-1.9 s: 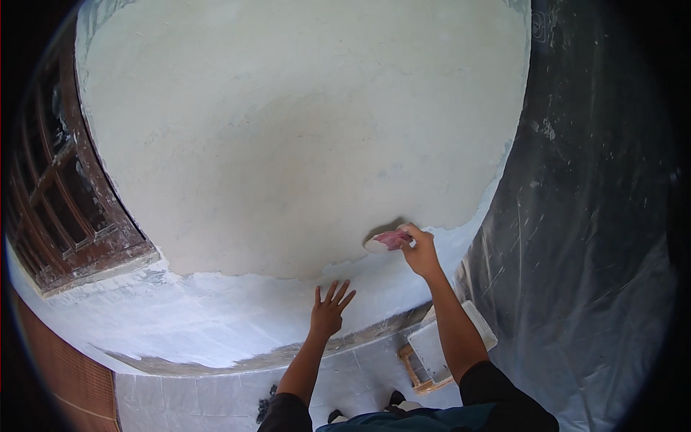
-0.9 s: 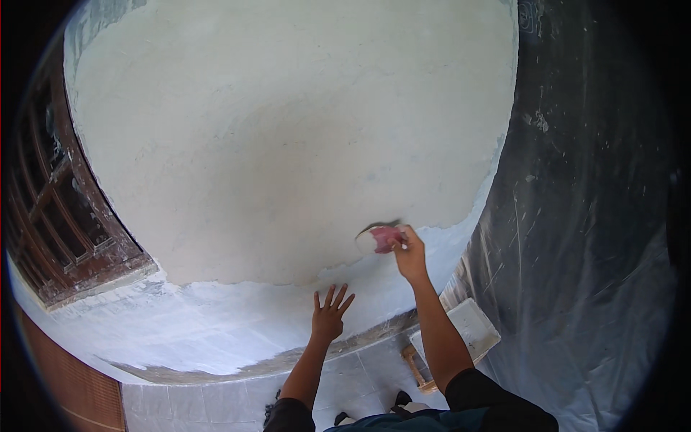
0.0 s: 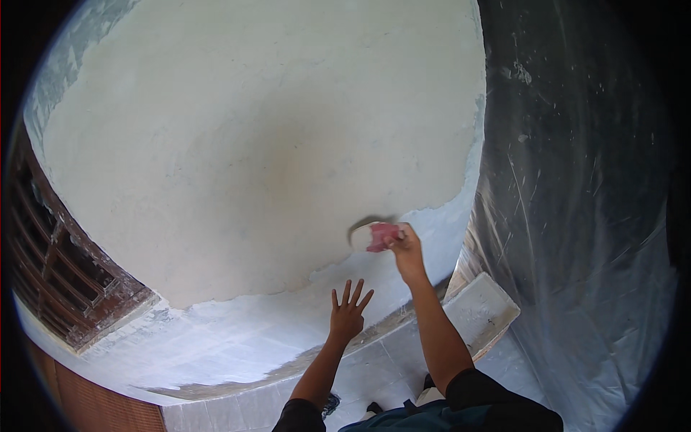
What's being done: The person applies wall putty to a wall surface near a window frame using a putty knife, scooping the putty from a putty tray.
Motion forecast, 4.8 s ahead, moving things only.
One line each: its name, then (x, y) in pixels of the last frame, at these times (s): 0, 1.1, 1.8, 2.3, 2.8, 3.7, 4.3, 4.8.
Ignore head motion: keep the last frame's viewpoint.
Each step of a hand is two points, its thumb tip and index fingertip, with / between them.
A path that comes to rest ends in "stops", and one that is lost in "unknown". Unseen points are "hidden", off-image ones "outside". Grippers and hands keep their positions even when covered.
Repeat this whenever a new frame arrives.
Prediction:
red plastic putty scraper: (377, 237) (462, 287) (499, 312) (498, 318) (500, 319) (486, 328) (479, 334) (472, 342)
left hand: (357, 315)/(371, 290) (415, 329)/(429, 310) (450, 351)/(457, 338) (452, 359)/(458, 345) (449, 362)/(455, 348) (439, 367)/(444, 353) (435, 368)/(439, 355) (431, 370)/(435, 356)
right hand: (383, 236)/(386, 227) (469, 290)/(473, 284) (503, 313)/(502, 310) (502, 320)/(499, 317) (503, 319)/(503, 317) (491, 325)/(490, 324) (483, 332)/(481, 328) (475, 341)/(476, 336)

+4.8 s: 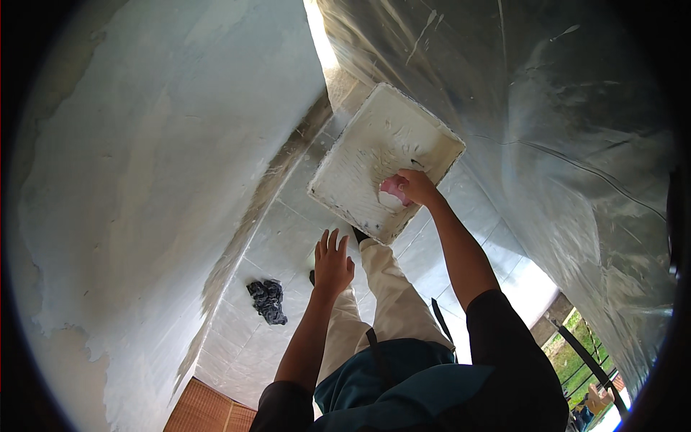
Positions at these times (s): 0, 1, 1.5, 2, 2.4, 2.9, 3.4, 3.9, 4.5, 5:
red plastic putty scraper: (394, 190) (384, 198) (320, 192) (189, 244) (154, 292) (141, 295) (146, 285) (150, 295) (156, 301) (134, 332)
left hand: (348, 259)/(345, 236) (320, 282)/(313, 261) (261, 273)/(247, 250) (183, 311)/(156, 295) (161, 339)/(132, 332) (159, 343)/(133, 336) (166, 331)/(140, 321) (169, 333)/(145, 323) (161, 339)/(142, 329) (150, 356)/(132, 351)
right hand: (399, 188)/(398, 177) (390, 192)/(391, 182) (323, 189)/(314, 173) (188, 248)/(177, 216) (157, 303)/(137, 270) (148, 307)/(128, 274) (149, 295)/(132, 262) (151, 300)/(137, 274) (159, 309)/(141, 279) (136, 337)/(123, 318)

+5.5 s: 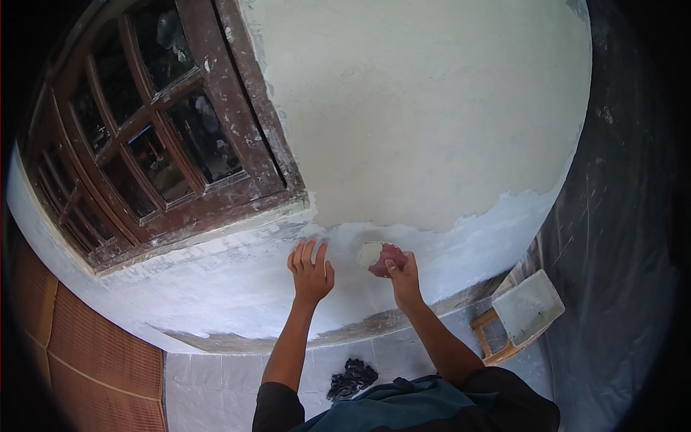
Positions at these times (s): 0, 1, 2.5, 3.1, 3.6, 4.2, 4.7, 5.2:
red plastic putty scraper: (382, 259) (346, 252) (344, 229) (354, 231) (373, 226) (354, 232) (379, 228) (390, 231)
left hand: (326, 262)/(324, 244) (299, 221)/(289, 206) (300, 222)/(292, 209) stops
right hand: (386, 260)/(391, 255) (341, 272)/(342, 273) (354, 233)/(352, 226) (363, 235)/(366, 227) (378, 229)/(383, 221) (360, 236)/(364, 225) (382, 231)/(389, 223) (391, 233)/(397, 225)

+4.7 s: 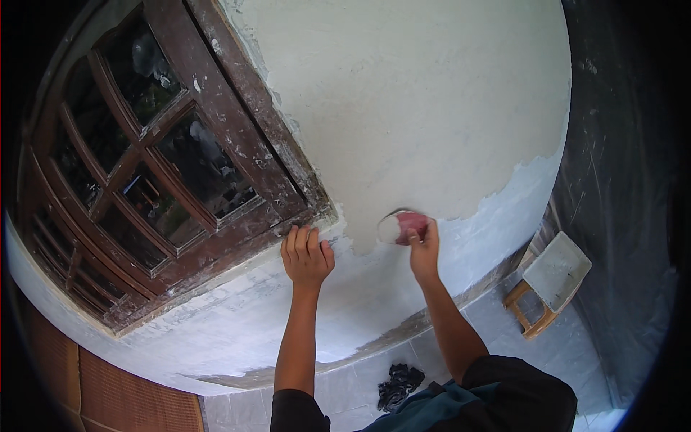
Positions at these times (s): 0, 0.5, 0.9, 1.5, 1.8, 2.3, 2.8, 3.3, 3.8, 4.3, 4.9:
red plastic putty scraper: (405, 227) (417, 227) (416, 226) (378, 236) (375, 239) (411, 235) (382, 245) (400, 237) (403, 239) (412, 235) (413, 234)
right hand: (409, 230)/(414, 220) (419, 230)/(423, 220) (420, 228)/(424, 219) (385, 239)/(387, 229) (385, 240)/(388, 230) (412, 237)/(417, 230) (388, 246)/(394, 237) (404, 239)/(409, 231) (409, 239)/(412, 232) (418, 235)/(421, 230) (416, 233)/(418, 228)

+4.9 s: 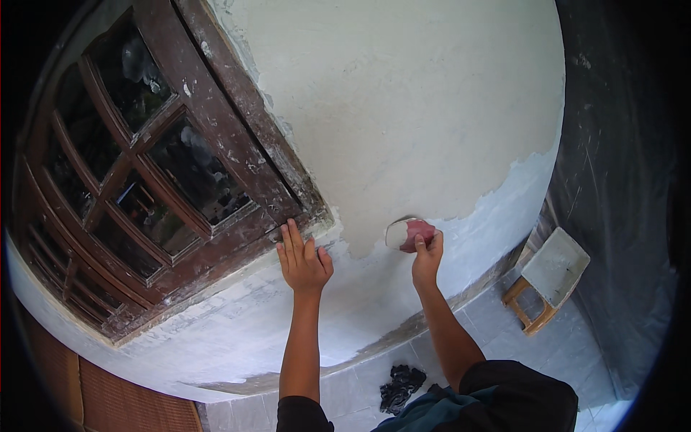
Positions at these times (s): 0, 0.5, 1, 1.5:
red plastic putty scraper: (410, 234) (431, 240) (486, 247) (530, 259)
left hand: (317, 245)/(309, 236) (318, 246)/(310, 237) (439, 269)/(441, 258) (507, 279)/(511, 270)
right hand: (413, 234)/(416, 229) (441, 241)/(444, 236) (494, 249)/(496, 245) (538, 261)/(537, 260)

